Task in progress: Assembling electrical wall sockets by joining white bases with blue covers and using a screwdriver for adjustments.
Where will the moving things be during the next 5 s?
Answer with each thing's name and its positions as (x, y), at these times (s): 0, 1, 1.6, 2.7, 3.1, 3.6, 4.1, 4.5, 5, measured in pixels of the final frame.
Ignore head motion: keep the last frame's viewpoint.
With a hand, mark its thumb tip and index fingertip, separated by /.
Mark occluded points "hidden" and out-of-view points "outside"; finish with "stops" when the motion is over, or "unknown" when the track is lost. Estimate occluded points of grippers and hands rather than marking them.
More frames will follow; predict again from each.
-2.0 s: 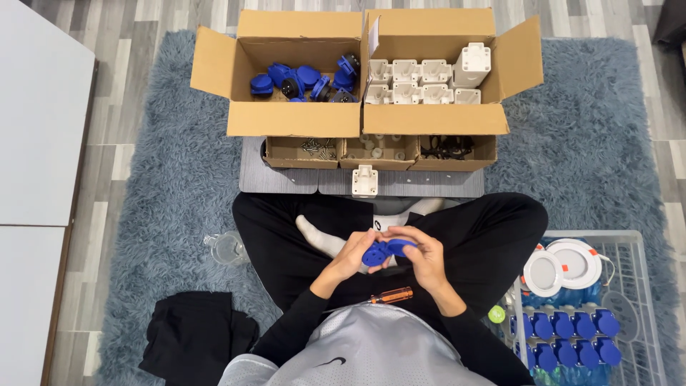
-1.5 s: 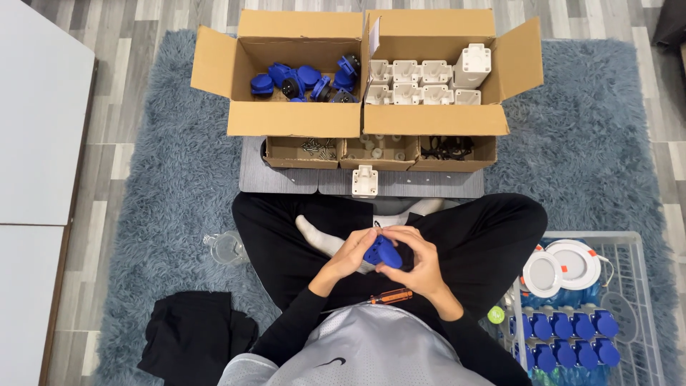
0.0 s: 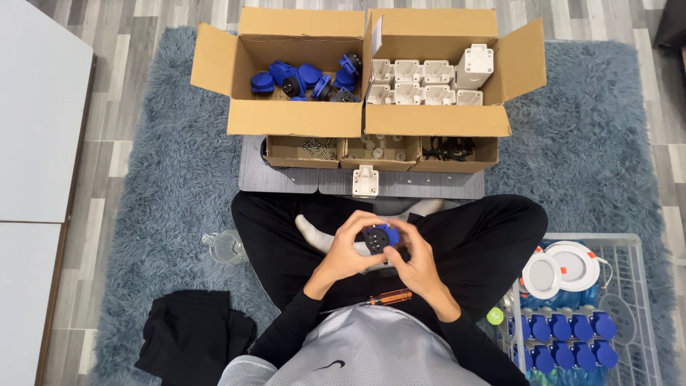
left hand: (391, 254)/(386, 222) (381, 247)/(379, 219) (378, 239)/(381, 218) (386, 251)/(384, 228) (387, 253)/(384, 222) (380, 245)/(383, 217) (384, 249)/(384, 226) stops

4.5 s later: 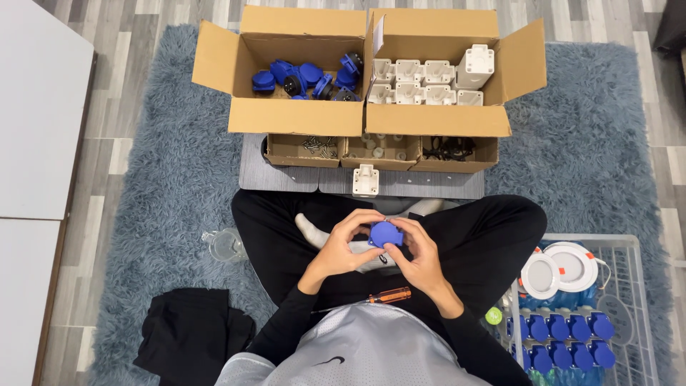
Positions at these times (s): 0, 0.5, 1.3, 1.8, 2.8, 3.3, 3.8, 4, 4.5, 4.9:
left hand: (385, 252)/(384, 219) (385, 253)/(384, 220) (378, 237)/(381, 221) (384, 250)/(383, 223) (378, 249)/(386, 224) (384, 254)/(385, 228) (376, 240)/(381, 222) (383, 250)/(383, 225) stops
right hand: (385, 244)/(390, 220) (385, 245)/(389, 222) (382, 246)/(386, 229) (391, 243)/(390, 221) (380, 255)/(383, 234) (389, 244)/(389, 223) (383, 249)/(383, 232) (385, 249)/(388, 222) (386, 247)/(387, 227) (386, 246)/(386, 229)

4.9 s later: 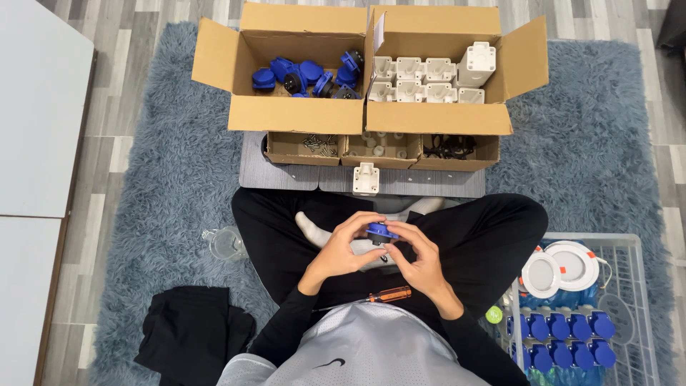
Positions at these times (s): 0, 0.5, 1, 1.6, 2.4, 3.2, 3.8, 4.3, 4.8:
blue socket cover with black insert: (381, 233) (377, 230) (367, 225) (343, 178) (324, 92) stops
left hand: (385, 252)/(385, 219) (382, 245)/(384, 220) (366, 227)/(373, 212) (356, 194)/(347, 164) (317, 126)/(309, 107) (372, 181)/(353, 152) (371, 182)/(359, 152) (380, 188)/(365, 157) (376, 194)/(369, 166)
right hand: (387, 243)/(387, 226) (384, 243)/(388, 223) (384, 239)/(388, 218) (389, 235)/(390, 216) (414, 218)/(416, 201) (405, 183)/(407, 175) (401, 175)/(402, 173) (383, 175)/(381, 172) (382, 175)/(379, 170)

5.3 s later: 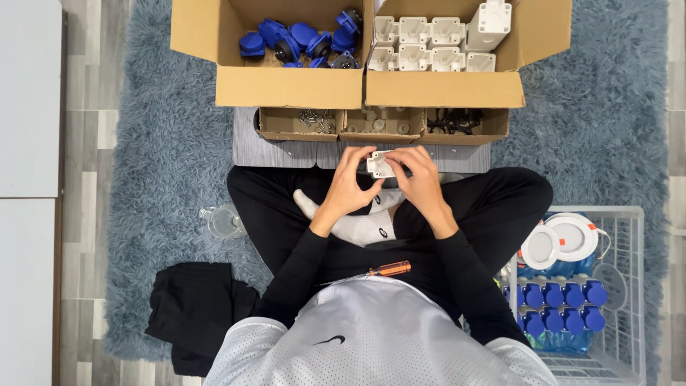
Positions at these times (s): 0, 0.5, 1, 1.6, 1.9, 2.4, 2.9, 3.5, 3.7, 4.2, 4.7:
right hand: (388, 158)/(385, 156) (386, 158)/(383, 154) (388, 153)/(385, 150) (413, 153)/(414, 149) (402, 158)/(401, 152) (378, 159)/(375, 155) stops

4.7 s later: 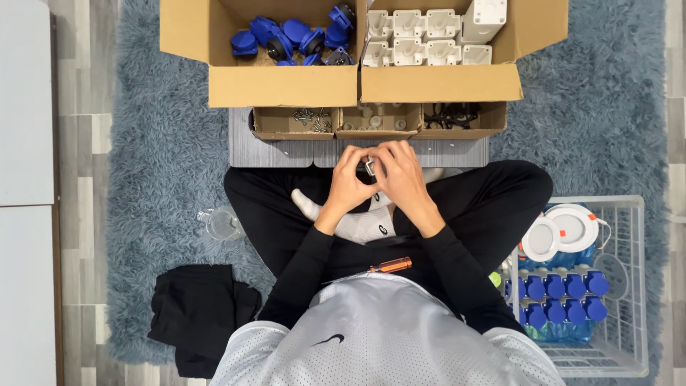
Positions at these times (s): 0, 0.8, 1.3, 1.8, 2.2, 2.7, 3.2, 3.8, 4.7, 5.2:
right hand: (377, 157)/(370, 155) (376, 157)/(369, 155) (377, 157)/(370, 154) (376, 158)/(370, 156) (377, 158)/(369, 155) (376, 159)/(370, 157) (376, 158)/(371, 156) (393, 156)/(388, 151) (408, 157)/(407, 151) (384, 150)/(379, 146)

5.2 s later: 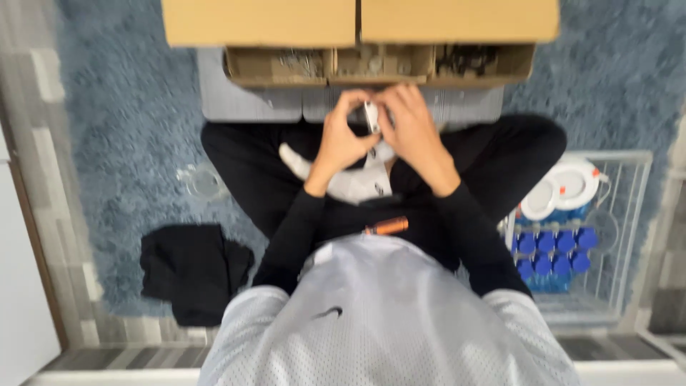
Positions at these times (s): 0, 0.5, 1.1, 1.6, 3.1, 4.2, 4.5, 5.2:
right hand: (381, 107)/(376, 103) (374, 107)/(367, 105) (375, 110)/(368, 108) (377, 111)/(369, 109) (378, 115)/(370, 113) (380, 115)/(372, 113) (385, 115)/(377, 115) (399, 128)/(392, 130)

